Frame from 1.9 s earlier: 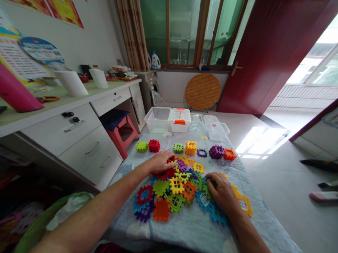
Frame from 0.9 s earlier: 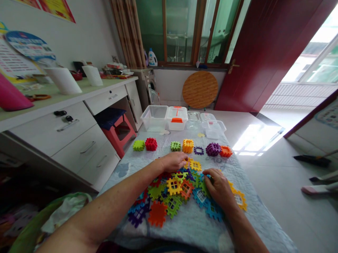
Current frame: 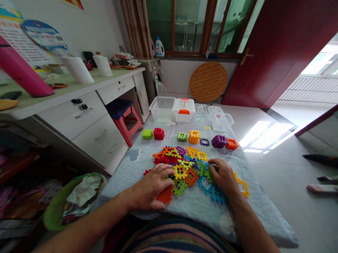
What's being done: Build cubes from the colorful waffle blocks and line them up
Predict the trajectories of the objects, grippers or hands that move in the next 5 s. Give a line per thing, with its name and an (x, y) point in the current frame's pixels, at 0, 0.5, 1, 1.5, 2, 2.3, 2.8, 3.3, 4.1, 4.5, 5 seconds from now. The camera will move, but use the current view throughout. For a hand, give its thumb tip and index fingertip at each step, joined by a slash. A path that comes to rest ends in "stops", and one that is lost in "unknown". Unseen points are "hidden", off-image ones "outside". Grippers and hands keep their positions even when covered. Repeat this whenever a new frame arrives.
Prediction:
solid orange waffle tile: (166, 195) (166, 184) (171, 160) (174, 158) stops
orange window waffle tile: (191, 177) (191, 177) (191, 177) (191, 177) (191, 177) (189, 175) (194, 174) (194, 173) (202, 165) hidden hidden
left hand: (165, 210)/(173, 189) (163, 185)/(171, 183) (171, 160)/(175, 152) (155, 149)/(156, 147) (160, 153)/(161, 151) (160, 153)/(160, 152) stops
right hand: (211, 165)/(207, 164) (211, 165)/(207, 164) (211, 165)/(207, 164) (198, 179)/(193, 174) (196, 178)/(190, 178) (197, 178)/(191, 180) (200, 172)/(197, 175) (196, 175)/(193, 166) (201, 164)/(198, 158) (185, 158)/(186, 154) (173, 160)/(178, 155)

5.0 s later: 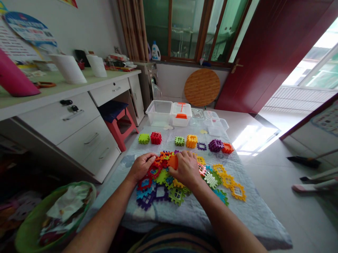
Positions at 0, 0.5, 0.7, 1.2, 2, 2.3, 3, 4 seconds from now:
solid orange waffle tile: (173, 162) (201, 166) (200, 167) (203, 164) (229, 145) stops
yellow window waffle tile: (228, 181) (228, 181) (228, 181) (228, 181) (228, 181) (228, 181) (228, 181) (231, 173)
right hand: (172, 166)/(177, 160) (200, 167)/(203, 163) (198, 170)/(201, 167) (202, 168)/(205, 163) (231, 150)/(227, 143) (229, 150)/(225, 143) (237, 157)/(234, 152) (232, 169)/(231, 168)

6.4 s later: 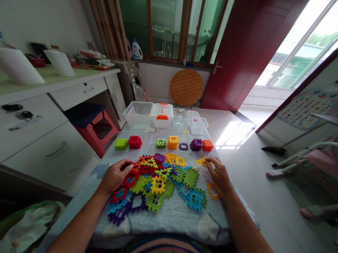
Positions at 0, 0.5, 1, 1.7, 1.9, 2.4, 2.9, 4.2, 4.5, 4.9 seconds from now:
yellow waffle frame tile: (214, 191) (214, 191) (214, 191) (214, 191) (214, 191) (214, 189) (213, 176) (200, 163) stops
right hand: (206, 163)/(203, 162) (213, 157)/(210, 156) (209, 168)/(206, 155) (202, 167)/(201, 154) (200, 168)/(200, 155) (214, 195)/(211, 183) (210, 177)/(210, 176) (199, 167)/(198, 158) (199, 167)/(199, 160) (198, 168)/(200, 161)

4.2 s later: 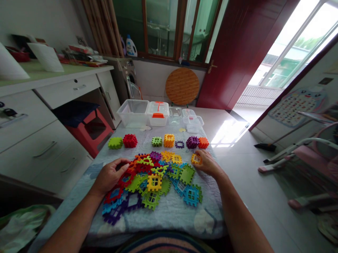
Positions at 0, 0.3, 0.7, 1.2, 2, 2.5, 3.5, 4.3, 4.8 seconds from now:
yellow waffle frame tile: (196, 160) (197, 159) (197, 160) (186, 154) (178, 157) (180, 155) (177, 138) (169, 136) (170, 135)
right hand: (195, 164)/(194, 155) (195, 164)/(195, 157) (194, 164)/(196, 158) (186, 161)/(184, 153) (179, 164)/(177, 155) (179, 161)/(180, 155) (177, 145)/(177, 138) (171, 143)/(168, 132) (177, 144)/(178, 131)

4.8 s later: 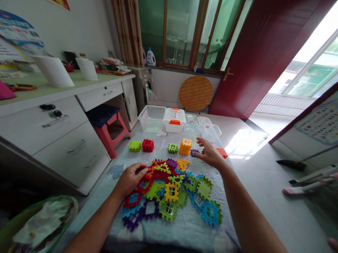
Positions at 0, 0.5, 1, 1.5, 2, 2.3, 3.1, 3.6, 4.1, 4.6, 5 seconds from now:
purple waffle tile: (172, 164) (172, 164) (172, 164) (172, 164) (171, 163) (172, 162) (211, 148) stops
right hand: (195, 153)/(195, 140) (203, 171)/(201, 170) (204, 169)/(201, 170) (203, 169)/(201, 169) (173, 167)/(171, 162) (175, 168)/(170, 159) (217, 154)/(209, 146) (215, 155)/(207, 148) (213, 154)/(207, 142) (205, 171)/(201, 168) (206, 170)/(202, 168)

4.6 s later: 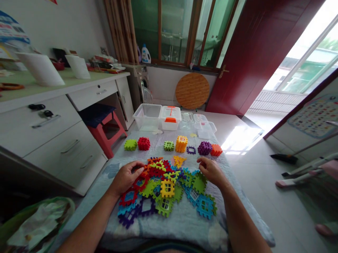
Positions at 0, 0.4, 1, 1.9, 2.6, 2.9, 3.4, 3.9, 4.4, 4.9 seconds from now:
light blue waffle tile: (186, 172) (186, 172) (186, 172) (186, 173) (185, 168) (185, 173) (188, 169) (194, 165) (192, 168) (193, 164)
right hand: (201, 166)/(197, 164) (201, 166)/(198, 164) (201, 165)/(197, 163) (190, 175)/(184, 166) (191, 172)/(191, 169) (190, 179)/(188, 173) (196, 169)/(193, 164) (199, 166)/(197, 164) (193, 173)/(192, 166) (196, 162)/(196, 159)

